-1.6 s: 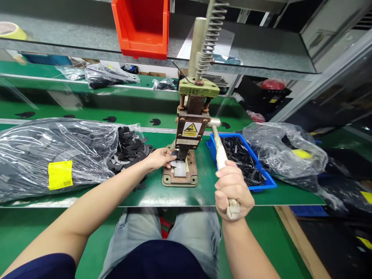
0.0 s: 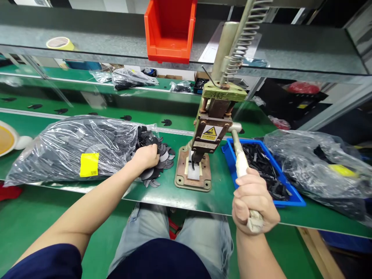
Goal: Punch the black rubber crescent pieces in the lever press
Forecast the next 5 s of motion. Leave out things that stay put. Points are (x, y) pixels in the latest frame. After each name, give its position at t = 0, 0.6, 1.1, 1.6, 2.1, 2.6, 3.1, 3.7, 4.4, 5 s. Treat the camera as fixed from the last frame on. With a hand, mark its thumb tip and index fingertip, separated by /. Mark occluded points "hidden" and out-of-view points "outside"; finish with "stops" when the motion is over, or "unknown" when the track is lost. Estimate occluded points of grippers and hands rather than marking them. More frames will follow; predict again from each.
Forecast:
tape-wrapped press lever: (242, 168) (242, 168) (241, 167) (241, 167) (242, 166) (256, 164) (311, 130) stops
small black clip: (194, 160) (194, 160) (194, 160) (194, 160) (194, 160) (194, 160) (191, 174) (196, 187) (201, 194) (207, 194)
black rubber crescent piece: (192, 163) (192, 163) (192, 163) (192, 163) (192, 163) (192, 163) (190, 173) (192, 186) (196, 194) (200, 196)
black rubber crescent piece: hidden (162, 148) (181, 159) (186, 160) (186, 162) (186, 161) (181, 170) (184, 183) (190, 192) (195, 193)
left hand: (159, 155)/(155, 151) (161, 150)/(162, 150) (184, 161)/(179, 157) (190, 161)/(184, 161) (190, 162)/(185, 160) (191, 162)/(185, 162) (187, 170)/(178, 173) (194, 185)/(183, 185) (196, 183)/(180, 190) (197, 187)/(194, 194)
right hand: (236, 198)/(238, 206) (237, 198)/(237, 206) (237, 197)/(238, 205) (237, 198)/(237, 205) (238, 198)/(237, 205) (262, 188)/(266, 183) (210, 178)/(215, 169) (192, 188)/(192, 186) (197, 195)/(195, 190) (211, 193)/(206, 191)

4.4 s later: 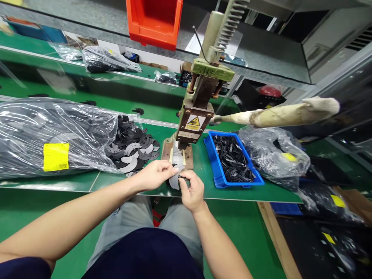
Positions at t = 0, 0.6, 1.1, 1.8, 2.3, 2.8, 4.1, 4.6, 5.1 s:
tape-wrapped press lever: (273, 117) (273, 117) (273, 117) (273, 117) (273, 117) (273, 117) (273, 117) (272, 115) (228, 151)
small black clip: (184, 179) (190, 179) hidden hidden hidden (238, 158) (181, 179) (173, 151) (177, 151)
left hand: (180, 169)/(165, 177) (181, 173)/(177, 180) (170, 185)/(163, 190) (169, 186)/(162, 190) (170, 187)/(162, 191) (170, 185)/(163, 190) (179, 185)/(180, 181) (169, 153)/(172, 153) (173, 153)/(178, 155)
right hand: (181, 180)/(179, 176) (193, 178)/(189, 176) unknown

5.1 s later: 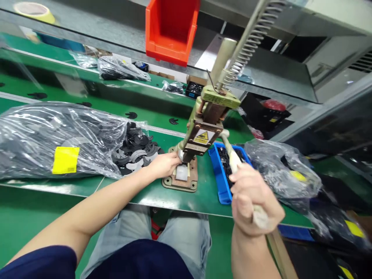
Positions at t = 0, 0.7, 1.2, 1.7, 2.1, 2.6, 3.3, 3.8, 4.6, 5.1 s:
tape-wrapped press lever: (239, 172) (228, 170) stops
black rubber crescent piece: hidden hidden (165, 155) (177, 159) (180, 158) (180, 163) stops
black rubber crescent piece: hidden hidden hidden hidden hidden hidden hidden (138, 159) (174, 157) (175, 157)
left hand: (177, 163)/(182, 165) (138, 156)/(143, 147) (166, 158)/(169, 156) (181, 160)/(175, 158) (185, 163)/(180, 161) (182, 161)/(180, 161) (137, 172)/(136, 164) (138, 158)/(138, 158) (179, 159)/(173, 160) (181, 160)/(172, 160)
right hand: (240, 194)/(236, 201) (223, 197)/(223, 205) (221, 199)/(225, 202) (221, 196)/(222, 201) (221, 197)/(222, 201) (221, 195)/(222, 200) (221, 193)/(222, 199) (220, 194)/(223, 199) (222, 195)/(223, 200) (223, 195)/(224, 201)

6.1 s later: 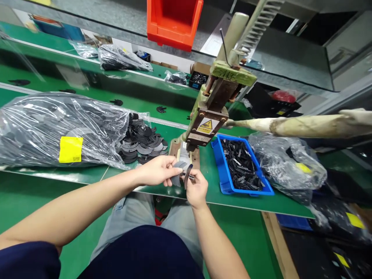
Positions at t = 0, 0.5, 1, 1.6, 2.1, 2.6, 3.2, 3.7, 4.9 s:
small black clip: (190, 175) (189, 177) (189, 181) (211, 172) (243, 117) (241, 136) (239, 158) (234, 172) (183, 158)
black rubber crescent piece: (187, 175) (184, 175) (183, 182) (207, 173) (240, 116) hidden hidden hidden hidden
black rubber crescent piece: (178, 171) (176, 174) (178, 180) (200, 170) (238, 116) hidden hidden hidden hidden
left hand: (187, 171)/(175, 172) (183, 169)/(176, 167) (188, 174)/(174, 177) (184, 185)/(178, 189) (179, 195)/(172, 198) (178, 194)/(171, 197) (179, 196)/(172, 197) (185, 187)/(181, 189) (182, 159)/(178, 158)
right hand: (184, 174)/(183, 174) (186, 180)/(184, 176) (187, 185)/(185, 182) (213, 169)/(210, 169) (234, 119)/(237, 117) (233, 155)/(236, 152) (234, 158)/(236, 157) (241, 169)/(235, 169) (234, 163)/(235, 155)

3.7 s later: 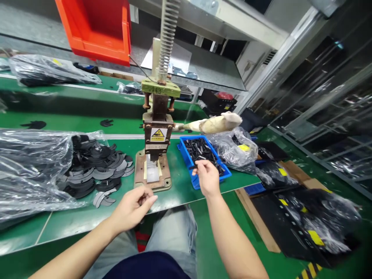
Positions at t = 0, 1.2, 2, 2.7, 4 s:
tape-wrapped press lever: (209, 125) (209, 125) (186, 155) stops
small black clip: (194, 167) (145, 169) (149, 162) stops
left hand: (154, 197)/(151, 200) (146, 169)/(143, 169) (146, 164)/(149, 163) (102, 169)/(108, 167) (135, 160)/(139, 158)
right hand: (198, 162)/(196, 162) (188, 160)/(188, 152) (182, 182)/(185, 188) stops

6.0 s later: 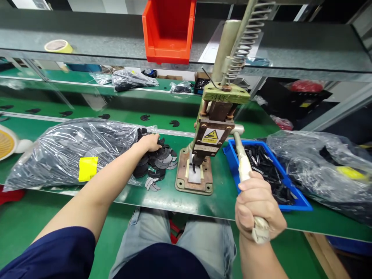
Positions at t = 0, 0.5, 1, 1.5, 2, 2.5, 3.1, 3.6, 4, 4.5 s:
tape-wrapped press lever: hidden hidden hidden (244, 170) (245, 170) (244, 170) (305, 151) (317, 132) stops
small black clip: (195, 164) (195, 164) (195, 164) (195, 164) (195, 164) (195, 164) (194, 166) (196, 191) (199, 197) (198, 196)
black rubber crescent piece: (194, 166) (194, 166) (194, 166) (194, 166) (194, 166) (194, 166) (192, 165) (193, 190) stops
black rubber crescent piece: hidden hidden (160, 147) (180, 159) (185, 163) (186, 163) (185, 163) (184, 185) (185, 190) (184, 190)
left hand: (162, 148)/(159, 138) (157, 155)/(157, 145) (158, 156)/(158, 154) (181, 161)/(176, 159) (189, 162)/(184, 163) (190, 164)/(185, 164) (193, 165)/(184, 165) (192, 186)/(181, 185) (198, 188)/(187, 190) (188, 183)/(183, 179)

